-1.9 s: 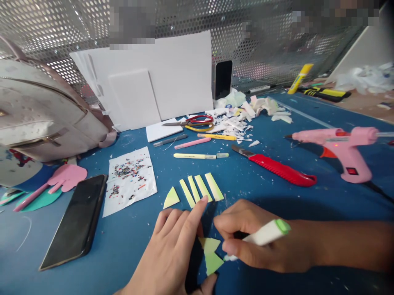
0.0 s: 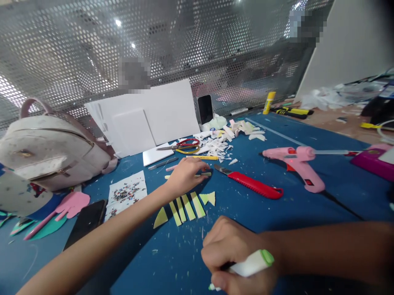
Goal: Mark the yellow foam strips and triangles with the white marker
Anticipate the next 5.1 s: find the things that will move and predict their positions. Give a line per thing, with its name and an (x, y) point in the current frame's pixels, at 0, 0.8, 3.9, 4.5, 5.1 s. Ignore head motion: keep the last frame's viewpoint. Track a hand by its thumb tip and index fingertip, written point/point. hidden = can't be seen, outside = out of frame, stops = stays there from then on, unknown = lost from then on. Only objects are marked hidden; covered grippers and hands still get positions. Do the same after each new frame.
white marker with green end: (246, 268) (233, 246) (190, 165) (188, 162) (189, 158)
clear marker cap: (206, 174) (175, 207) hidden hidden hidden
left hand: (210, 176)/(209, 171) (172, 205)/(172, 206) unknown
right hand: (214, 288)/(231, 273) (210, 250)/(200, 237) (190, 168)/(184, 164) (186, 165)/(186, 168) (187, 161)/(188, 166)

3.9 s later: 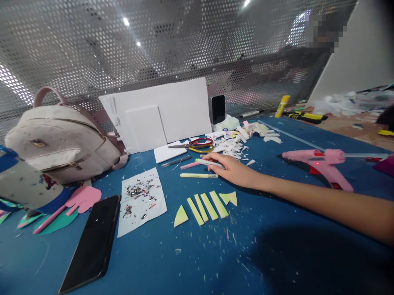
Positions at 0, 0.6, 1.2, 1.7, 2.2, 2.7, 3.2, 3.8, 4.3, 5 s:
white marker with green end: (209, 164) (209, 161) (211, 157) (221, 155) (250, 245) (238, 253) (238, 250) (244, 259) (255, 259) (254, 239)
yellow foam triangle: (180, 217) (180, 217) (180, 217) (185, 223) (202, 258) (202, 259) (202, 259) (203, 258) (202, 257) (180, 210)
right hand: (211, 167)/(202, 163) (208, 163)/(206, 167) (209, 159)/(208, 165) (216, 156)/(217, 161) (231, 244)/(230, 247) (218, 252)/(232, 255) (218, 247)/(234, 251) (223, 259)/(240, 255) (231, 262)/(248, 255) (237, 241)/(239, 249)

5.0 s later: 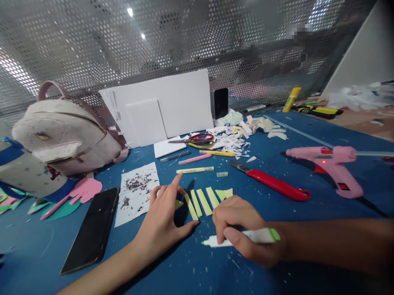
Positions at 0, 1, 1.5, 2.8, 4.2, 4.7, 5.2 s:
white marker with green end: (243, 237) (238, 256) (234, 248) (232, 197) (236, 238) (242, 251) (241, 248)
narrow yellow foam strip: (191, 206) (202, 251) (202, 251) (186, 210) (185, 196) stops
yellow foam strip: (196, 202) (196, 202) (196, 202) (196, 202) (203, 240) stops
left hand: (190, 215)/(184, 174) (205, 278)/(188, 201) (203, 277)/(190, 201) (184, 219)/(178, 179) (197, 250)/(190, 197) stops
right hand: (225, 238)/(228, 245) (215, 255)/(227, 251) (215, 247)/(223, 252) (214, 185)/(217, 200) (214, 235)/(228, 236) (221, 256)/(234, 254) (221, 252)/(235, 248)

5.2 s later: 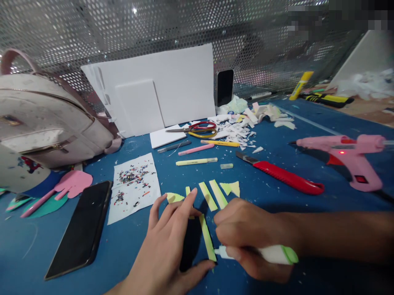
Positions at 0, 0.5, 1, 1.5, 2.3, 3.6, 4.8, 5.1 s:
white marker with green end: (259, 253) (266, 258) (237, 198) (237, 214) (245, 234) (272, 184) (257, 238) (264, 246)
yellow foam strip: (207, 238) (207, 238) (199, 223) (208, 240) (208, 240) (196, 190) stops
yellow foam strip: (207, 196) (207, 196) (207, 196) (207, 196) (207, 196) (213, 204) (215, 242) (214, 242)
left hand: (204, 250)/(196, 193) (206, 250)/(196, 193) (192, 228)/(184, 182) (204, 253)/(192, 190) (206, 253)/(195, 192) (208, 214)/(203, 162) (207, 254)/(200, 196) (206, 252)/(201, 194)
right hand: (233, 256)/(252, 254) (238, 263)/(257, 257) (220, 197)/(211, 192) (207, 221)/(219, 225) (212, 244)/(236, 238) (240, 165)/(238, 184) (220, 239)/(238, 237) (229, 252)/(246, 250)

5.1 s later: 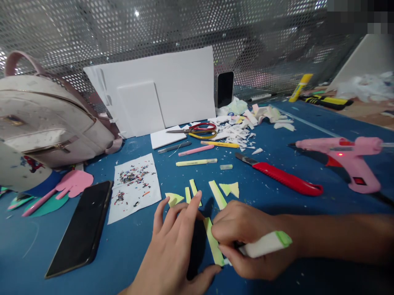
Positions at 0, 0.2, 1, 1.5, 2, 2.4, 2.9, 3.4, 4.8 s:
white marker with green end: (262, 246) (253, 222) (265, 250) (290, 171) (328, 157) (286, 199) (264, 236) (272, 244) hidden
yellow foam strip: (213, 242) (213, 241) (212, 241) (205, 189) stops
wide yellow foam strip: (217, 194) (217, 194) (217, 194) (217, 194) (222, 199) (225, 253) (223, 254) (221, 256) (217, 189)
left hand: (205, 252)/(200, 194) (206, 253)/(199, 195) (206, 253)/(200, 196) (203, 198)/(200, 159) (221, 212)/(217, 159) (218, 275)/(211, 201) unknown
right hand: (228, 252)/(244, 250) (216, 219)/(237, 222) (227, 252)/(246, 248) (246, 153)/(254, 178) (271, 128)/(259, 145) (260, 184)/(241, 191) (228, 231)/(243, 235) (233, 240)/(248, 246) unknown

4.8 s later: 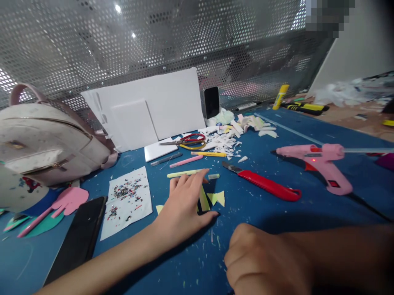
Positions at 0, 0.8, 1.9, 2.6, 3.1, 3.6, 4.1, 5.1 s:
white marker with green end: hidden (281, 272) (235, 243) (237, 242) (235, 238) (235, 236) (233, 232) (273, 270)
yellow foam double-triangle piece: (217, 198) (202, 249) (204, 272) (203, 273) (203, 273) (203, 273) (203, 274) (211, 195)
left hand: (212, 212)/(210, 172) (186, 248)/(203, 203) (195, 277)/(197, 232) (195, 275)/(197, 228) (194, 275)/(197, 229) (192, 274)/(197, 230) (195, 275)/(198, 231) (207, 200)/(210, 169)

